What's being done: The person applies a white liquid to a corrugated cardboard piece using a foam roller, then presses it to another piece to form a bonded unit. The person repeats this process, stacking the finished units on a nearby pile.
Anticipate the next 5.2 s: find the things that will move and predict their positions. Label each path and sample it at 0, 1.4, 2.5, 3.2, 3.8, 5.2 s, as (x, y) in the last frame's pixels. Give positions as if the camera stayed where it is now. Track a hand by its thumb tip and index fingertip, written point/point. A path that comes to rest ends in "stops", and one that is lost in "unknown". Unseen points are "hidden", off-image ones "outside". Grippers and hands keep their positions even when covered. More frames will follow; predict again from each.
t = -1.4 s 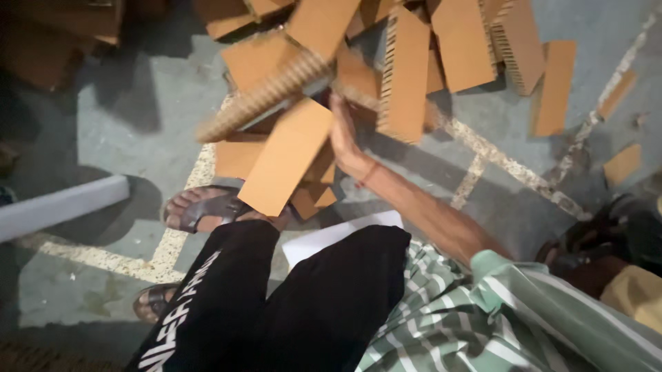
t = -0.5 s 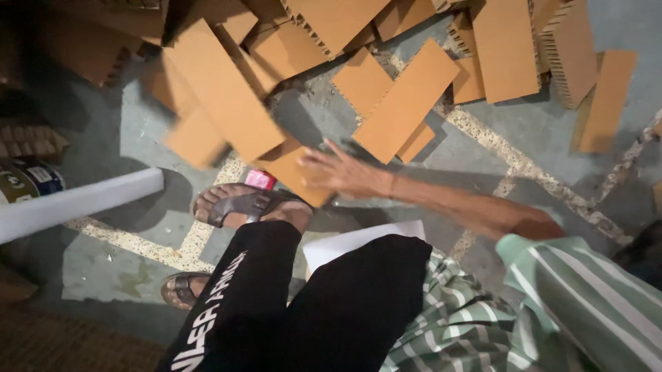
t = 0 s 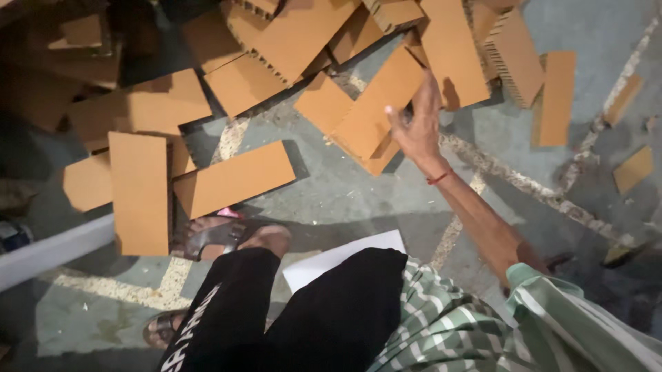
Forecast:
honeycomb cardboard piece: (141, 193) (141, 193) (141, 193) (141, 193) (74, 285) outside
honeycomb cardboard piece: (381, 103) (236, 218) stops
honeycomb cardboard piece: (453, 52) (453, 52) (319, 110) (303, 179) stops
honeycomb cardboard piece: (555, 98) (520, 55) (411, 42) hidden hidden hidden
honeycomb cardboard piece: (515, 57) (476, 40) (324, 15) hidden hidden hidden
left hand: (280, 248)/(278, 236) (277, 246)/(271, 225) outside/(59, 332) outside (165, 364)/(146, 345) outside
right hand: (388, 108)/(421, 71) (506, 91)/(512, 94) (380, 95)/(410, 34) (204, 42)/outside (196, 198)/(146, 202) (121, 222)/(102, 194)

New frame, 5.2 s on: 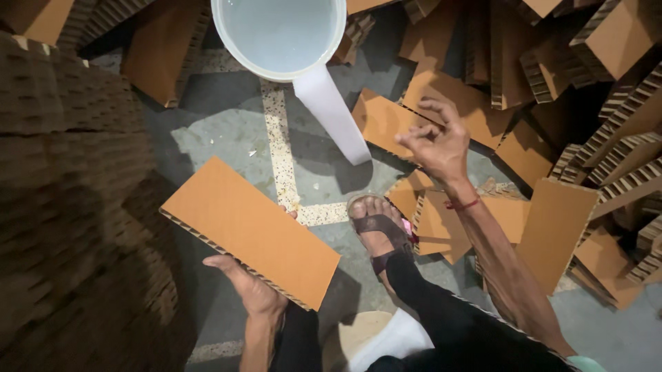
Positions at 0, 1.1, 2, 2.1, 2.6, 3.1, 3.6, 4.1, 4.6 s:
white foam strip applicator: (333, 116) (333, 116) (308, 3) (303, 5) outside (310, 15) (318, 33) (403, 132) (417, 159)
honeycomb cardboard piece: (251, 231) (259, 238) (267, 244) (266, 244) (275, 238) (279, 236) (278, 236) (290, 226) (294, 232)
left hand: (207, 260)/(254, 213) (211, 261)/(266, 214) (214, 262)/(278, 224) (215, 261)/(276, 224) (226, 252)/(279, 223) (234, 247)/(286, 224) (235, 248)/(282, 228) (255, 241)/(300, 220) (271, 244)/(308, 236)
right hand: (400, 135)/(418, 107) (374, 153)/(331, 146) (305, 21)/(308, 1) (299, 26)/(298, 6) outside outside (337, 4)/(338, 11) (340, 182)/(336, 162) (328, 182)/(334, 148)

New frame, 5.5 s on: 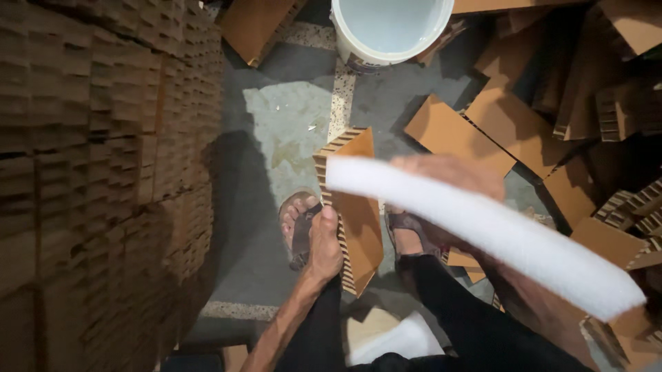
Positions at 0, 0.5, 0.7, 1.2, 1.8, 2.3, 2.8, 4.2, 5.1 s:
white foam strip applicator: (484, 222) (497, 209) (489, 256) (503, 155) (537, 254) (525, 334) outside outside outside
honeycomb cardboard piece: (352, 212) (345, 207) (343, 192) (348, 182) (355, 170) (374, 171) (384, 178) (357, 176) (368, 140)
left hand: (326, 208)/(353, 213) (321, 210)/(348, 206) (319, 201)/(329, 191) (315, 173)/(353, 185) (325, 165)/(364, 168) (337, 165)/(378, 168) (326, 166)/(392, 151) (296, 165)/(364, 126) (293, 150)/(367, 92)
right hand: (396, 202)/(402, 187) (417, 213)/(412, 189) (438, 245)/(423, 218) (403, 158)/(399, 131) (453, 251)/(432, 218) (468, 337)/(439, 291) (658, 358)/outside outside (604, 296)/(657, 310)

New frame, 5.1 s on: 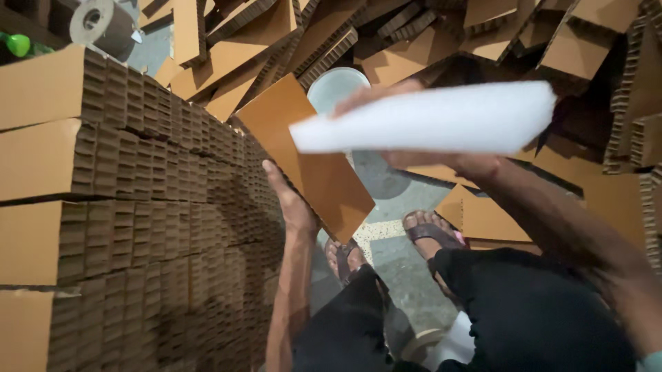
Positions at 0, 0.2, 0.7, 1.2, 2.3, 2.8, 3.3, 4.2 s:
white foam strip applicator: (426, 121) (447, 201) (438, 194) (473, 201) (477, 205) (477, 189) (498, 172) (458, 194)
honeycomb cardboard piece: (305, 160) (289, 151) (289, 131) (279, 125) (262, 130) (239, 129) (238, 128) (274, 131)
left hand: (264, 167)/(300, 144) (252, 167)/(278, 138) (254, 147)/(298, 125) (238, 145)/(264, 111) (213, 148)/(266, 103) (198, 161)/(241, 102) (237, 173)/(214, 136) (244, 162)/(263, 123)
right hand: (363, 144)/(350, 130) (391, 211)/(369, 198) (354, 187)/(336, 169) (365, 185)/(346, 152) (423, 226)/(395, 195) (379, 177)/(386, 156) (391, 176)/(400, 150) (358, 195)/(353, 172)

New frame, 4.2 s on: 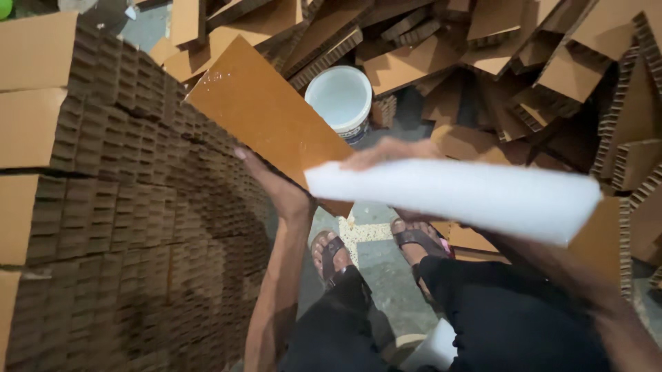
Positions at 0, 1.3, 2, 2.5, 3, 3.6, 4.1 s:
white foam strip applicator: (455, 192) (388, 147) (383, 140) stops
honeycomb cardboard piece: (271, 124) (272, 189) (291, 195) (284, 202) (291, 193) (291, 174) (311, 165)
honeycomb cardboard piece: (481, 145) (481, 145) (481, 145) (481, 145) (471, 139) (472, 98) (332, 137)
left hand: (239, 155)/(260, 116) (243, 201)/(271, 177) (263, 204)/(283, 183) (257, 212)/(286, 191) (264, 203)/(283, 183) (268, 187)/(292, 167) (296, 167)/(324, 151)
right hand: (354, 191)/(349, 167) (375, 142)/(374, 140) (376, 143)/(368, 143) (463, 163)/(463, 133) (487, 167)/(479, 135) (476, 158)/(491, 109) (363, 188)/(358, 148)

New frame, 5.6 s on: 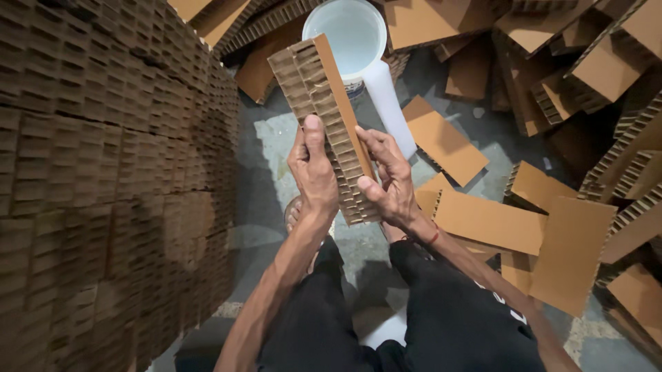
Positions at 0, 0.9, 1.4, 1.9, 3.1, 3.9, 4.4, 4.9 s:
honeycomb cardboard piece: (313, 132) (319, 137) (319, 137) (317, 102) outside (357, 11) (340, 19) (332, 32)
honeycomb cardboard piece: (334, 126) (339, 131) (339, 132) (341, 97) outside outside (365, 4) (357, 11)
left hand: (311, 122)/(331, 116) (314, 126)/(333, 117) (315, 124)/(331, 114) (311, 90)/(337, 88) outside outside outside (295, 12)/outside
right hand: (361, 183)/(359, 131) (362, 184)/(360, 134) (361, 184)/(359, 134) (360, 156)/(362, 107) (475, 98)/outside (421, 109)/outside (403, 133)/(422, 9) (400, 122)/(429, 0)

